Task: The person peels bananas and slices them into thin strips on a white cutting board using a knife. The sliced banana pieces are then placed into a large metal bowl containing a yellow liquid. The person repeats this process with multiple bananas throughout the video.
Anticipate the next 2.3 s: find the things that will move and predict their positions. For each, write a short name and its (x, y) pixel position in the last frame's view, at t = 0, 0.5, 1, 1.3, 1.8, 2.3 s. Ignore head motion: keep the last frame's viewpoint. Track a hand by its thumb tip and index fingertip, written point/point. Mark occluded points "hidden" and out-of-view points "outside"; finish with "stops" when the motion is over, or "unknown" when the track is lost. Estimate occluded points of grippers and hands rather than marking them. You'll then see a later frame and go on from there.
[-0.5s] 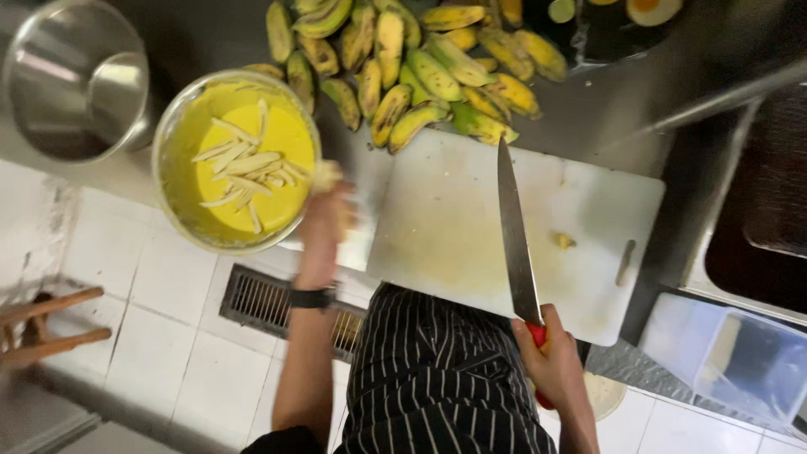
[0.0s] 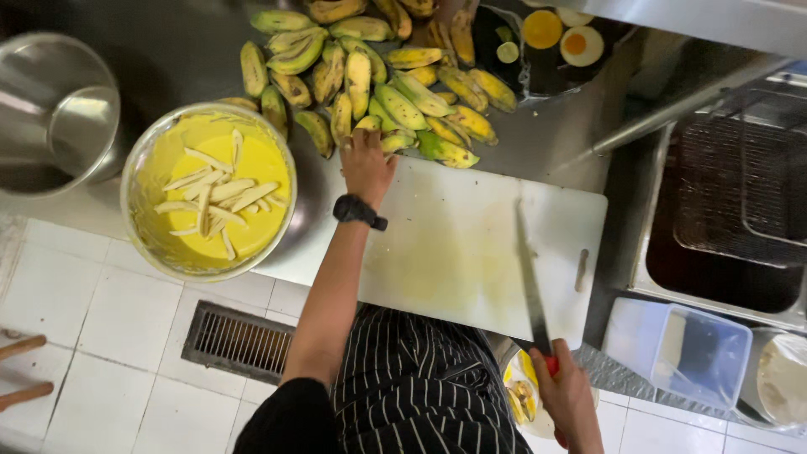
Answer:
red-handled knife: (535, 309) (567, 314) (542, 329) (556, 318) (627, 350) (552, 336)
yellow unpeeled banana: (474, 124) (474, 124) (509, 144) (508, 265) (496, 270) (510, 269)
left hand: (391, 160)/(375, 133) (445, 128)/(466, 115) (520, 157)/(528, 126) (510, 282)/(518, 249) (584, 284)/(578, 287) (525, 286)/(523, 264)
right hand: (534, 356)/(545, 363) (557, 363)/(566, 368) (541, 385)/(550, 389) (551, 374)/(556, 381) (596, 401)/(600, 406) (545, 394)/(547, 399)

